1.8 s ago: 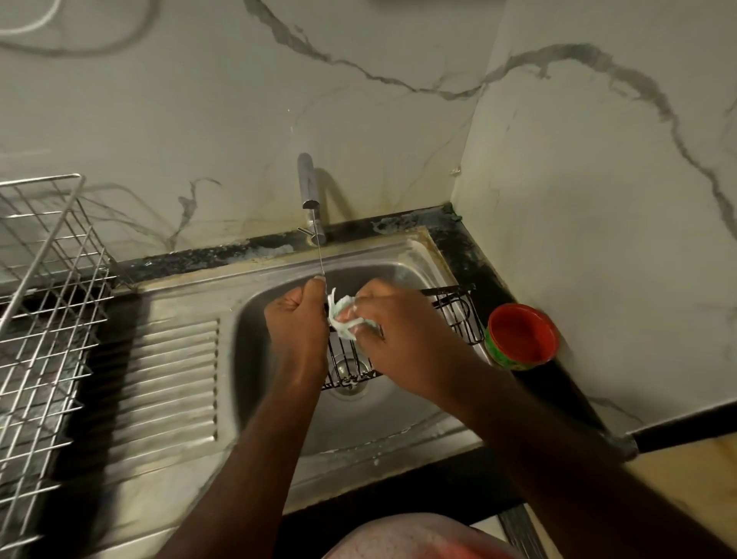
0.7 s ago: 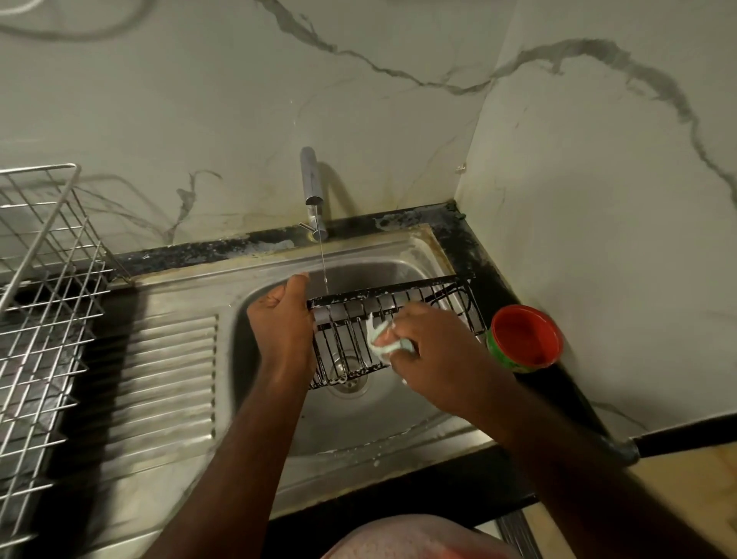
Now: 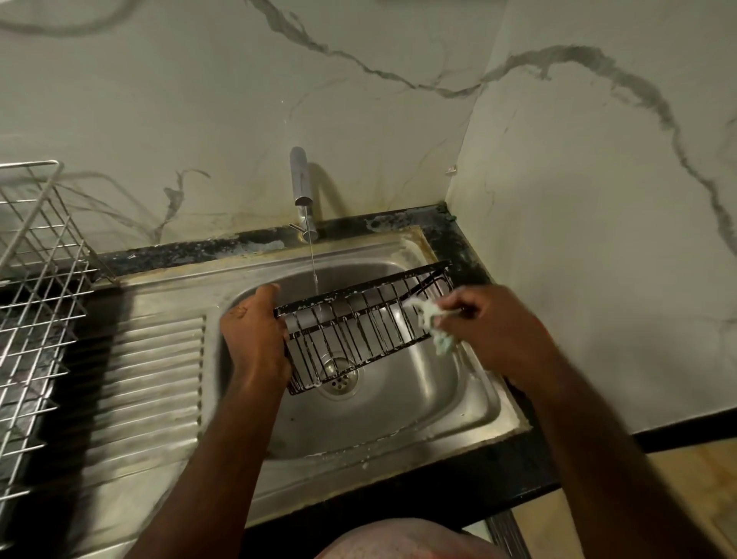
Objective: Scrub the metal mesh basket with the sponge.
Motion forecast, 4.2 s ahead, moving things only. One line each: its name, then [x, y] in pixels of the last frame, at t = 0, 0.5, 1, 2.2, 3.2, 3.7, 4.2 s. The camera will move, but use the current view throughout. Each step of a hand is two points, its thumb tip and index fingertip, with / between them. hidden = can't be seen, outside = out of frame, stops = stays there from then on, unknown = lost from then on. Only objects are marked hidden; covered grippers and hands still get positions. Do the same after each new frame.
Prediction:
black metal mesh basket: [363, 327] [360, 329] [376, 334] [383, 337] [372, 345] [369, 346] [370, 338]
thin pale green sponge: [433, 320] [464, 298] [401, 288] [418, 255] [386, 292] [374, 317] [403, 315]
left hand: [274, 290]/[281, 295] [261, 301]/[272, 305] [272, 297]/[290, 308] [365, 279]/[376, 284] [358, 266]/[374, 276] [353, 270]/[363, 282] [348, 261]/[349, 284]
right hand: [435, 321]/[431, 310] [466, 292]/[464, 286] [401, 284]/[399, 275] [438, 263]/[418, 256] [396, 305]/[375, 290] [373, 330]/[371, 325] [405, 319]/[394, 300]

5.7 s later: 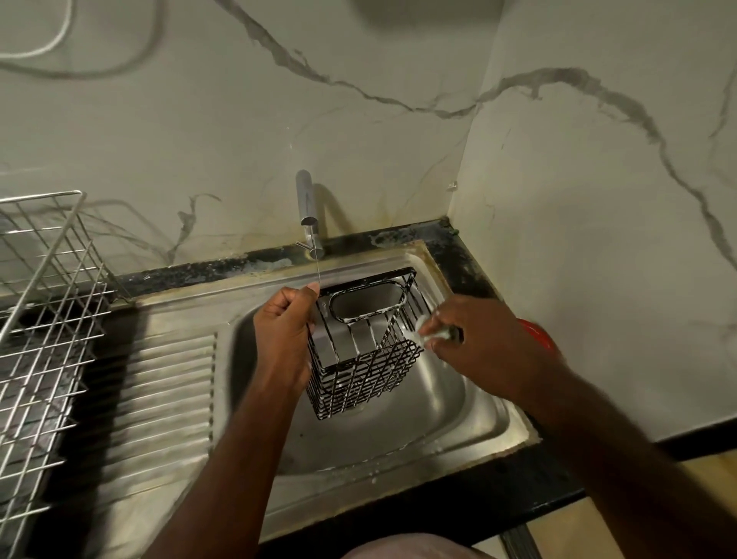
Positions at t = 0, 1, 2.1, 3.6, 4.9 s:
black metal mesh basket: [364, 345] [369, 347] [383, 358] [359, 342] [360, 339]
thin pale green sponge: [427, 331] [436, 310] [401, 322] [401, 378] [409, 304]
left hand: [315, 286]/[305, 310] [310, 296]/[297, 318] [365, 286]/[365, 316] [327, 282]/[314, 308] [299, 287]/[291, 316]
right hand: [425, 337]/[416, 330] [431, 303]/[430, 296] [394, 317]/[398, 302] [395, 376]/[382, 367] [416, 307]/[408, 297]

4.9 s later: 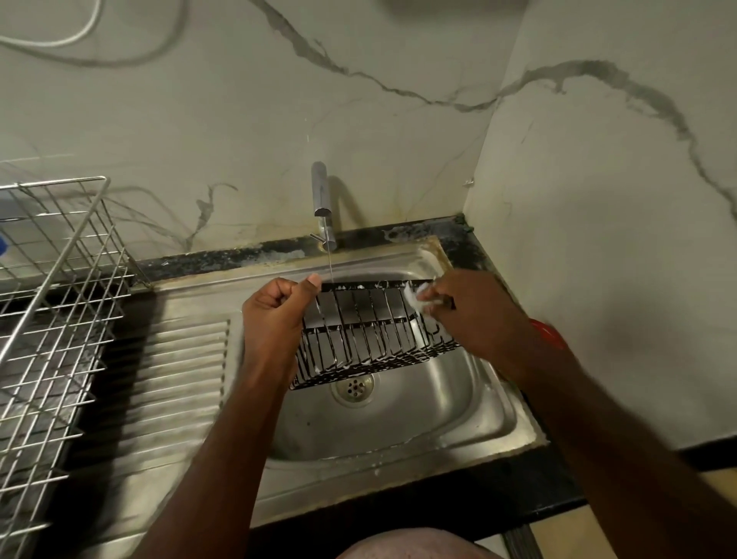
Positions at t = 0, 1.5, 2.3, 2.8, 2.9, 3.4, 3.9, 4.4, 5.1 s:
black metal mesh basket: [368, 331] [360, 333] [369, 357] [416, 359] [408, 361] [395, 375] [379, 375] [374, 370] [365, 375]
thin pale green sponge: [419, 299] [436, 320] [429, 321] [423, 309] [425, 309] [427, 311] [432, 317] [444, 313] [442, 351]
left hand: [310, 276]/[301, 304] [287, 288]/[280, 315] [327, 310]/[315, 310] [408, 354]/[412, 367] [398, 342]/[405, 361] [392, 329]/[392, 349] [387, 323]/[384, 340] [379, 321]/[372, 337] [358, 322]/[347, 341]
right hand: [426, 302]/[418, 291] [430, 318]/[430, 308] [426, 313]/[424, 304] [418, 310]/[421, 303] [418, 308]/[422, 301] [425, 310]/[424, 301] [431, 312]/[424, 303] [439, 308]/[435, 299] [438, 347]/[431, 340]

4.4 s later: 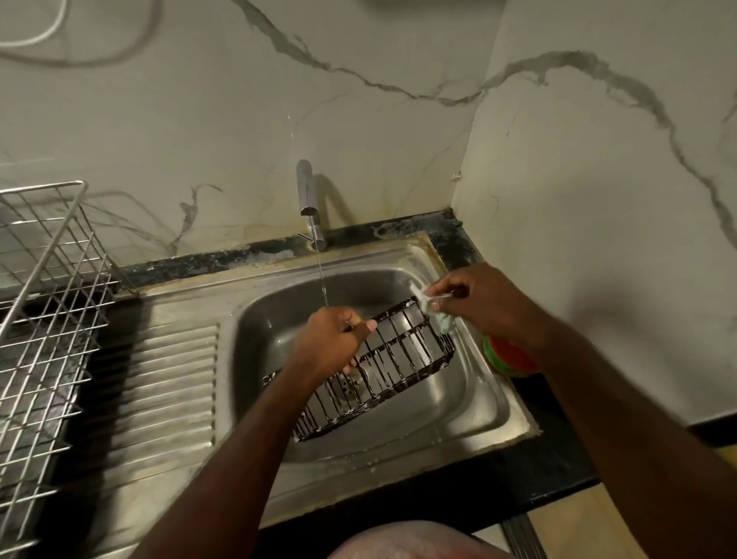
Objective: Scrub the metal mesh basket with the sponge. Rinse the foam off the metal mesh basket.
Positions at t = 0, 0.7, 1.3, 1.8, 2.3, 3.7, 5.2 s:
black metal mesh basket: [366, 369] [358, 374] [365, 377] [365, 369] [365, 357] [382, 338] [399, 361]
thin pale green sponge: [434, 309] [433, 346] [433, 330] [452, 320] [465, 304] [361, 336] [504, 346]
left hand: [370, 319]/[364, 335] [349, 321]/[338, 340] [339, 322]/[329, 341] [334, 313]/[325, 333] [334, 306]/[330, 327] [307, 263]/[388, 308] [398, 312]/[401, 326]
right hand: [430, 304]/[425, 295] [429, 343]/[422, 336] [430, 325]/[423, 318] [440, 313]/[434, 311] [462, 298]/[455, 292] [367, 335]/[356, 325] [494, 341]/[516, 337]

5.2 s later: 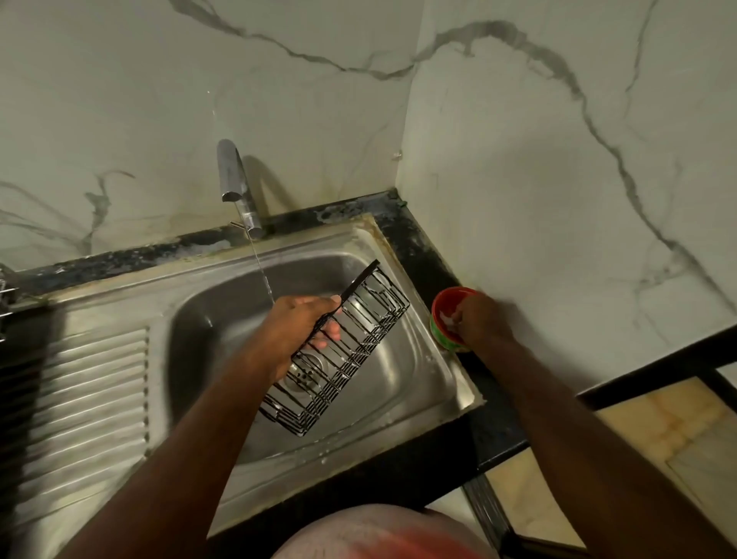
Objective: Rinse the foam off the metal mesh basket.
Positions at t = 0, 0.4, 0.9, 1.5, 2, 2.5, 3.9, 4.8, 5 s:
black metal mesh basket: [334, 350] [330, 348] [320, 338] [315, 340] [285, 343] [276, 344] [277, 338] stops
left hand: [337, 298]/[342, 313] [334, 305]/[339, 314] [314, 312]/[318, 303] [314, 327]/[317, 316] [298, 344]/[303, 340] [296, 366]/[301, 360] [234, 245]/[261, 243] [245, 331]/[264, 290] [255, 306]/[253, 307]
right hand: [439, 318]/[461, 313] [448, 298]/[451, 298] [378, 291]/[376, 293] [360, 280]/[366, 299] [346, 322]/[350, 322] [341, 346]/[343, 348] [242, 245]/[242, 245] [281, 297]/[283, 300] [281, 292]/[271, 288]

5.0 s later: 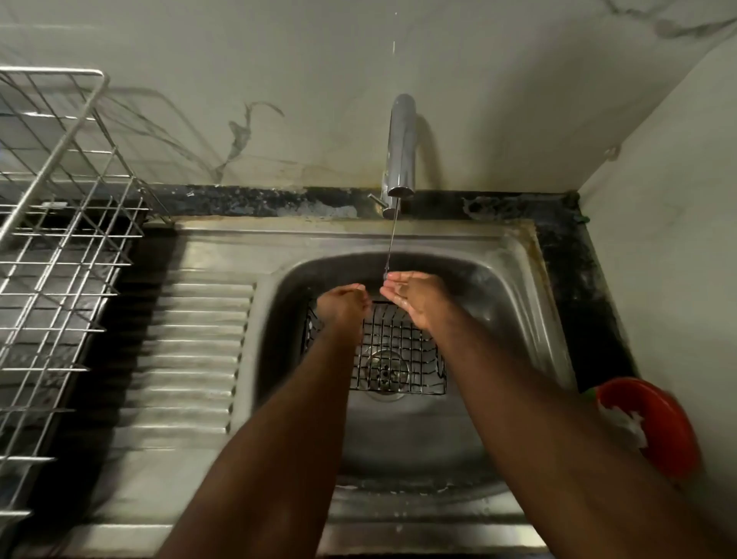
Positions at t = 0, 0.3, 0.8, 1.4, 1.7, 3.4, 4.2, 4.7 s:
black metal mesh basket: [378, 349] [375, 346] [379, 344] [426, 342] [439, 345] [514, 279] [511, 261] [515, 275]
left hand: [364, 295]/[361, 294] [324, 324]/[318, 307] [310, 346]/[310, 344] [342, 311]/[341, 312] [355, 296]/[353, 301] [393, 292]/[404, 280] [398, 310]/[406, 274] [402, 311]/[401, 265]
right hand: [397, 289]/[387, 281] [372, 284]/[370, 282] [396, 293]/[388, 293] [471, 269]/[477, 283] [507, 267]/[512, 294] [376, 286]/[380, 263] [402, 298]/[381, 292] [397, 284]/[385, 254]

